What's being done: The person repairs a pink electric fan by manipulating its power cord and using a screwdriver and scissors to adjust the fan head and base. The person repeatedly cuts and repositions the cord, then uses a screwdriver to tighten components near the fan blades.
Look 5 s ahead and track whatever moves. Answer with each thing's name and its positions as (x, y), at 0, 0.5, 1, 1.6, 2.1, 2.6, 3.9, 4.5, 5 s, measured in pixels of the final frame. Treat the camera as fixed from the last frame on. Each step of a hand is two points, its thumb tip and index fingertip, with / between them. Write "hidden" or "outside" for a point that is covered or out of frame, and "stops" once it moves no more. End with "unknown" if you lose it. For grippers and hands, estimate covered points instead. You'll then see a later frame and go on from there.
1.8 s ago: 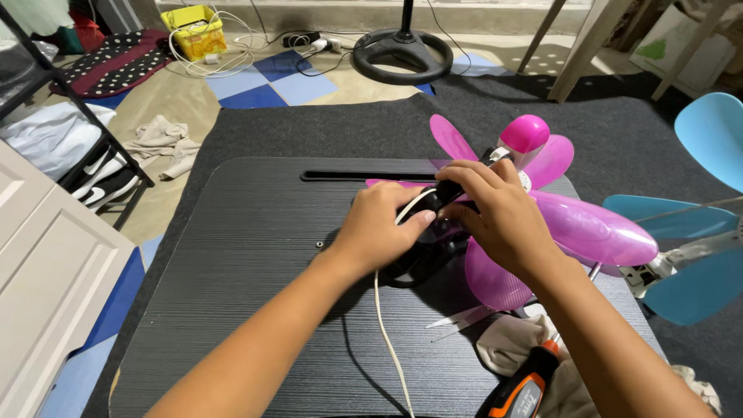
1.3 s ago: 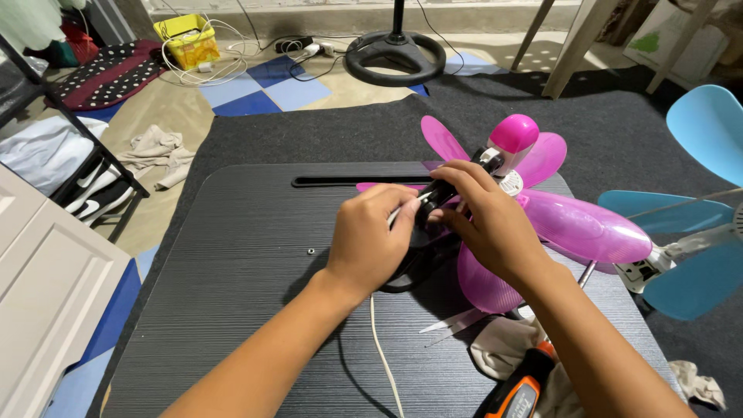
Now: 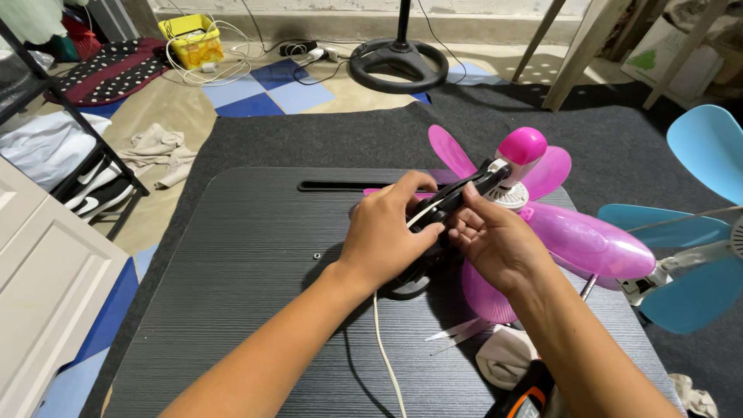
pink electric fan with black clamp base and white cord: (497, 203) (498, 201) (493, 203) (494, 194) (492, 198) (491, 199) (495, 219) (504, 224) (501, 228)
left hand: (438, 229)/(429, 193) (440, 226)/(428, 200) (436, 223)/(422, 196) (441, 227)/(422, 206) (442, 226)/(434, 206) (442, 228)/(431, 214) (440, 226)/(427, 210) (438, 227)/(422, 212) (456, 240)/(443, 206)
right hand: (471, 183)/(458, 196) (461, 190)/(458, 201) (473, 180)/(460, 184) (471, 174)/(471, 167) (469, 179)/(462, 184) (473, 172)/(466, 183) (464, 220)/(446, 186) (463, 226)/(456, 194) (466, 234)/(455, 201)

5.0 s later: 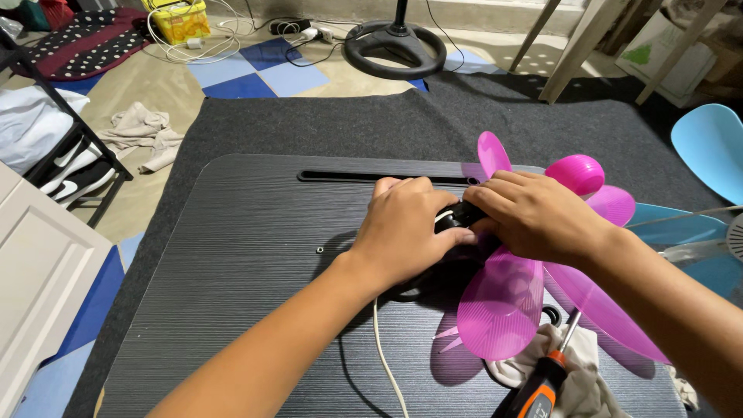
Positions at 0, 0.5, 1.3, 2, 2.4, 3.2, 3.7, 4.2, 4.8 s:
pink electric fan with black clamp base and white cord: (517, 230) (530, 233) (540, 146) (541, 150) (538, 179) (485, 204) (490, 204) (485, 201) (451, 208)
left hand: (471, 241)/(457, 205) (471, 234)/(459, 212) (457, 226)/(441, 213) (461, 225)/(443, 206) (466, 229)/(446, 206) (474, 234)/(454, 227) (482, 235)/(456, 222) (453, 242)/(461, 230) (485, 250)/(522, 211)
right hand: (478, 234)/(468, 199) (515, 223)/(513, 218) (485, 168)/(488, 147) (487, 166)/(490, 145) (502, 169)/(494, 175) (487, 225)/(465, 216) (479, 248)/(468, 217) (491, 247)/(489, 228) (522, 239)/(511, 222)

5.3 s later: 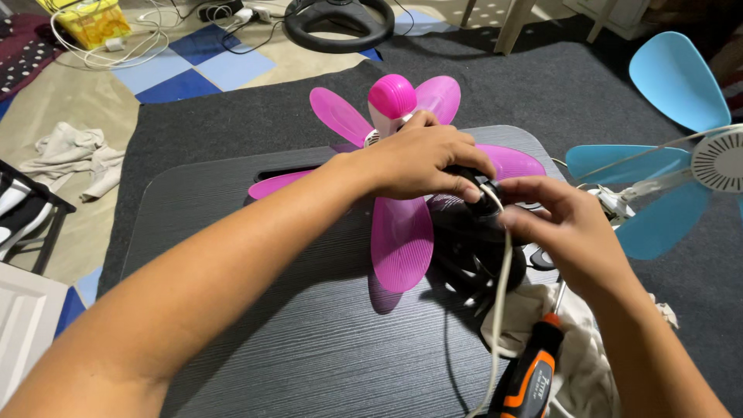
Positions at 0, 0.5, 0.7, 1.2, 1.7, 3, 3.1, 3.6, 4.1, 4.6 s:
pink electric fan with black clamp base and white cord: (412, 174) (396, 183) (363, 191) (311, 223) (226, 245) (281, 280) (288, 285) (300, 301) (303, 304) (298, 296)
small metal screw: hidden hidden hidden hidden hidden (514, 176) (529, 197) (561, 269) hidden hidden
left hand: (475, 203)/(490, 181) (500, 160)/(492, 135) (485, 137)/(449, 140) (416, 147)/(382, 152) (313, 134)/(305, 133) (370, 196)/(358, 183) (387, 202)/(377, 191) (406, 217)/(393, 224) (416, 218)/(403, 221) (403, 211)/(392, 210)
right hand: (504, 215)/(499, 191) (517, 146)/(501, 143) (490, 122)/(473, 129) (441, 150)/(425, 136) (335, 140)/(316, 130) (537, 178)/(519, 180) (554, 196)/(533, 197) (577, 280)/(567, 258) (520, 280)/(504, 260) (428, 233)/(423, 218)

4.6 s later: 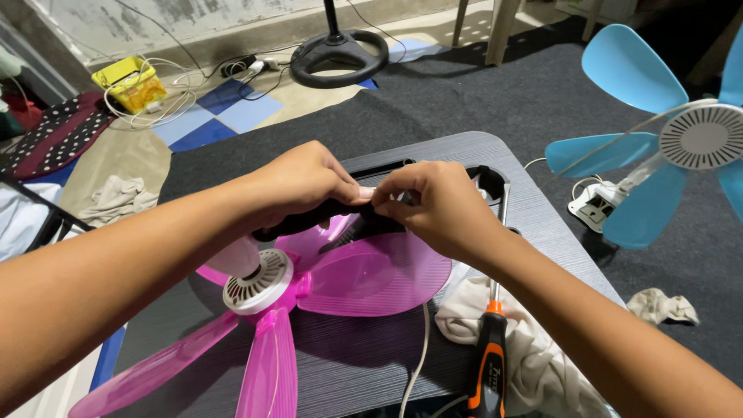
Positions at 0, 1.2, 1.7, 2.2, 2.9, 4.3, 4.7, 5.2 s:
pink electric fan with black clamp base and white cord: (282, 269) (278, 266) (270, 240) (280, 224) (313, 213) (296, 210) (302, 204) (302, 199)
black-handled scissors: (455, 276) (455, 276) (455, 276) (455, 276) (455, 276) (453, 244) (479, 265) (386, 248)
left hand: (365, 198)/(360, 200) (365, 200)/(353, 205) (348, 201)/(347, 192) (339, 212)/(340, 191) (315, 234)/(343, 221) (322, 249)/(338, 217) (326, 242)/(340, 216) (325, 238)/(338, 211)
right hand: (381, 212)/(377, 200) (380, 202)/(373, 192) (490, 268)/(493, 257) (490, 293)/(503, 287) (499, 245)/(502, 218) (450, 236)/(455, 232) (475, 257)/(475, 249) (395, 247)/(378, 232)

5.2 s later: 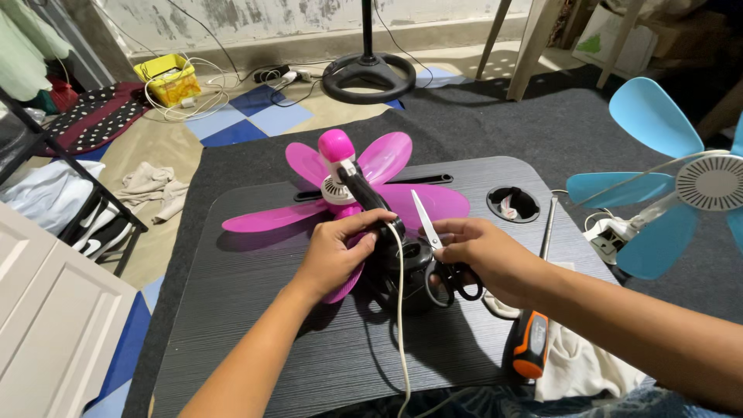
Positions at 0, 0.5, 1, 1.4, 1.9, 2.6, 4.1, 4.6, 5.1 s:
pink electric fan with black clamp base and white cord: (358, 201) (380, 190) (375, 185) (371, 189) (376, 187) (380, 196) (403, 150) (416, 191) (424, 197)
black-handled scissors: (439, 250) (384, 271) (369, 269) (385, 272) (402, 260) (411, 246) (405, 151) (435, 189) (429, 266)
left hand: (374, 238)/(389, 215) (340, 216)/(347, 194) (331, 215)/(335, 212) (341, 223)/(333, 216) (365, 229)/(341, 223) (326, 221)/(315, 207) (361, 205)/(354, 194) stops
right hand: (438, 253)/(420, 239) (386, 278)/(363, 255) (370, 273)/(348, 250) (388, 269)/(377, 248) (398, 262)/(392, 241) (410, 248)/(396, 234) (401, 161)/(388, 139) (424, 186)/(415, 174) (421, 265)/(397, 239)

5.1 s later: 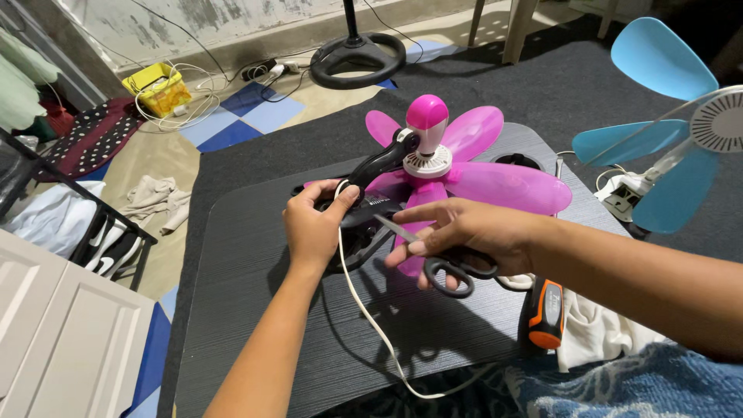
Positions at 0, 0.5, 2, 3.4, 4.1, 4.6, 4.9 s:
black-handled scissors: (424, 247) (417, 233) (408, 231) (449, 205) (454, 189) (449, 202) (443, 206)
right hand: (416, 247)/(392, 223) (401, 239)/(379, 203) (400, 240)/(372, 202) (433, 206)/(424, 181) (450, 158)/(458, 163) (453, 190)/(474, 147) (443, 212)/(460, 203)

